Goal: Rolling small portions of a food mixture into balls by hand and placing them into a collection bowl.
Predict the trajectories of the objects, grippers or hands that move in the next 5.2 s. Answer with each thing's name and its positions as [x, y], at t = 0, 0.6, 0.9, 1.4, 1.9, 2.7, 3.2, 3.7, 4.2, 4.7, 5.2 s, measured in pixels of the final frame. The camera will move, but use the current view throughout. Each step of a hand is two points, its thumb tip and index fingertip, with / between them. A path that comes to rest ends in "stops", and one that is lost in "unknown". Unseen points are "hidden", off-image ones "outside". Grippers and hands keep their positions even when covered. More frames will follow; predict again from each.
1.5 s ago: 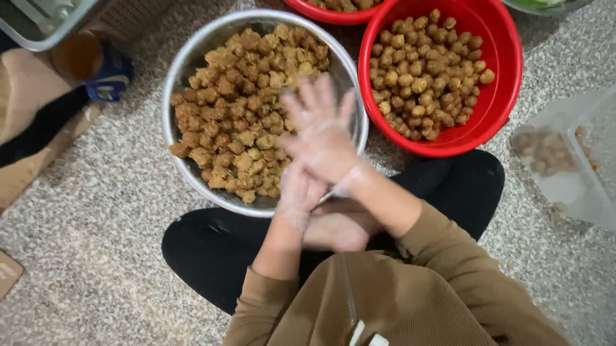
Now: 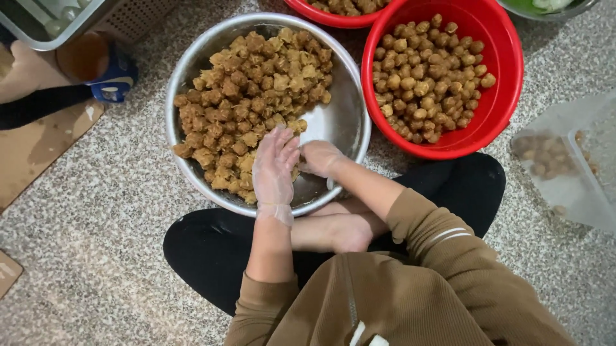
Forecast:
left hand: [268, 134]/[279, 128] [281, 135]/[295, 128] [278, 149]/[303, 126] [295, 147]/[308, 128] [283, 151]/[305, 138] [279, 123]/[287, 111] [287, 118]/[303, 116] [267, 127]/[281, 126] [269, 124]/[274, 128] [263, 133]/[276, 130] [254, 131]/[270, 128]
right hand: [301, 164]/[310, 164] [313, 164]/[307, 144] [274, 183]/[266, 144] [280, 170]/[278, 118] [294, 177]/[292, 126] [314, 152]/[299, 121] [338, 148]/[301, 125] [309, 154]/[281, 134] [283, 151]/[265, 136] [281, 158]/[265, 144] [275, 179]/[266, 135]

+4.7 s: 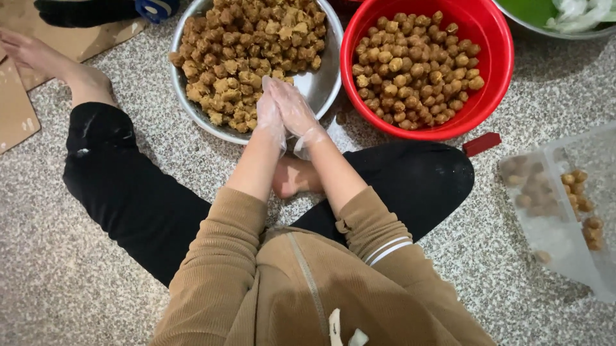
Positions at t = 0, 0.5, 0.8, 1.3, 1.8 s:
left hand: [269, 75]/[286, 84] [267, 77]/[283, 82] [256, 94]/[269, 89] [261, 72]/[286, 71] [303, 89]/[293, 95]
right hand: [274, 95]/[267, 83] [255, 100]/[261, 63] [245, 103]/[261, 72] [280, 103]/[291, 96] [385, 45]/[416, 19]

